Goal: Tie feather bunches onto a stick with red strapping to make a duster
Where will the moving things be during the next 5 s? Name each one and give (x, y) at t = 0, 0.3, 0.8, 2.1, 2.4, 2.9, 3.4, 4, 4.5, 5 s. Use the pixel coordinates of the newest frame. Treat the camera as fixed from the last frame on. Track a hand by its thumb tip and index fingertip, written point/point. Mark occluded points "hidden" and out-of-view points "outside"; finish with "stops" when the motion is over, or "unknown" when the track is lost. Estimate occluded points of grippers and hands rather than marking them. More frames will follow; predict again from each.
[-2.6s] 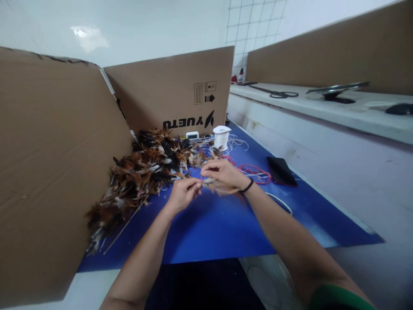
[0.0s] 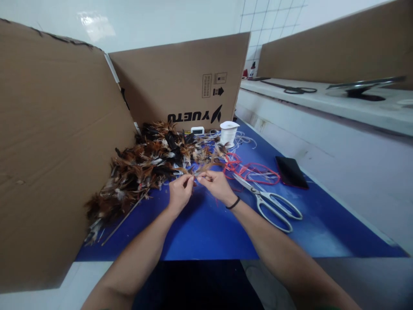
small brown feather bunch with red strapping: (201, 171) (200, 169) (204, 170) (203, 172) (202, 174) (200, 180) (201, 180) (201, 182) (196, 179) (196, 179)
left hand: (193, 177)/(196, 181) (193, 180)/(195, 179) (197, 184)/(200, 177) (196, 177)/(197, 181) (195, 177)/(194, 181) (196, 177)/(195, 183) (201, 180)/(193, 181) (208, 187)/(201, 191) (201, 180)/(197, 184) (200, 180)/(195, 182)
right hand: (198, 178)/(199, 182) (197, 178)/(197, 181) (199, 174)/(208, 181) (199, 181)/(210, 184) (199, 181)/(207, 185) (202, 185)/(203, 187) (207, 176)/(204, 178) (202, 178)/(200, 180) (199, 181)/(200, 183) (200, 183)/(200, 186)

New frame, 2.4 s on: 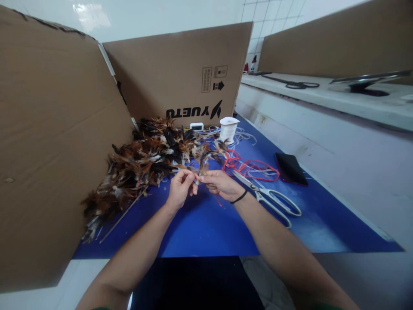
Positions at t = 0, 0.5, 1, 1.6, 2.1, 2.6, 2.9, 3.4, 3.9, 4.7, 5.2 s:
small brown feather bunch with red strapping: (201, 171) (199, 177) (201, 177) (200, 179) (195, 176) (195, 176) (195, 176) (196, 178) stops
left hand: (194, 174)/(194, 178) (196, 174)/(194, 180) (201, 177)/(192, 178) (207, 184)/(201, 188) (200, 177)/(196, 181) (199, 177)/(194, 179) (200, 180)/(193, 180) (200, 178)/(193, 178) (201, 180)/(196, 180) stops
right hand: (198, 179)/(206, 182) (201, 182)/(202, 184) (207, 173)/(203, 175) (201, 175)/(199, 177) (199, 178)/(199, 180) (199, 180)/(199, 183) (200, 178)/(199, 181) (201, 181)/(197, 181) (201, 180)/(201, 181) stops

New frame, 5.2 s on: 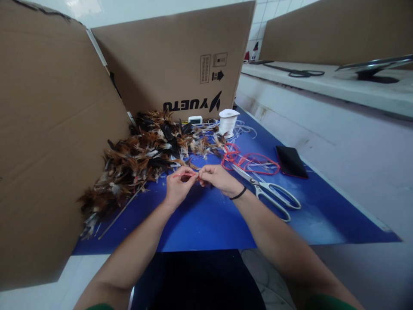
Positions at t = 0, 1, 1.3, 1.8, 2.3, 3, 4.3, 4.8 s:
left hand: (198, 175)/(195, 176) (197, 174)/(194, 175) (196, 173)/(192, 172) (193, 171)/(185, 170) (194, 170)/(189, 166) (193, 167)/(189, 168) (191, 168)/(184, 168) (197, 172)/(192, 172)
right hand: (198, 176)/(200, 178) (200, 174)/(200, 176) (202, 172)/(201, 174) (205, 173)/(204, 173) (206, 171)/(204, 172) (198, 170)/(201, 171) stops

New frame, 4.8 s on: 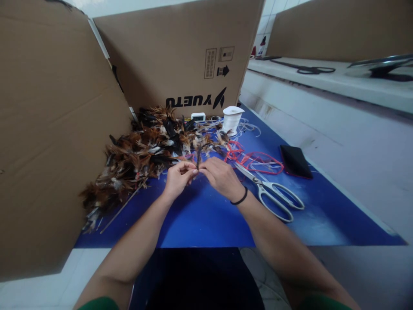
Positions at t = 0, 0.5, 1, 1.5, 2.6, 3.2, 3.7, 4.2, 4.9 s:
small brown feather bunch with red strapping: (198, 163) (196, 165) (200, 169) (200, 167) (198, 170) (199, 173) (196, 168) (194, 168) (200, 170)
left hand: (199, 170)/(195, 170) (201, 174)/(198, 174) (202, 175)/(199, 177) (200, 172)/(198, 174) (201, 175)/(197, 176) (200, 177)/(194, 177) (195, 173)/(190, 173) (194, 171)/(189, 172) (198, 177)/(193, 177)
right hand: (200, 170)/(199, 172) (199, 172)/(200, 175) (202, 172)/(194, 165) (201, 170)/(197, 173) (204, 176)/(200, 177) (203, 181)/(201, 183) (205, 178)/(206, 181) (209, 184)/(212, 186) (204, 189)/(205, 185)

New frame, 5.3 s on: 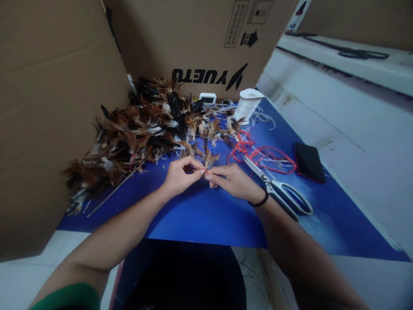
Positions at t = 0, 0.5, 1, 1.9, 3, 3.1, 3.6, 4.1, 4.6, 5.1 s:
small brown feather bunch with red strapping: (208, 163) (208, 161) (205, 166) (209, 177) (210, 178) (210, 178) (214, 183) (216, 184) stops
right hand: (206, 176)/(210, 187) (210, 173)/(211, 181) (211, 168)/(204, 168) (204, 171)/(204, 172) (206, 171)/(207, 174) (206, 171)/(206, 174) (207, 171)/(208, 173) (208, 173)/(209, 174) (210, 175)/(211, 176) (210, 176)/(211, 176)

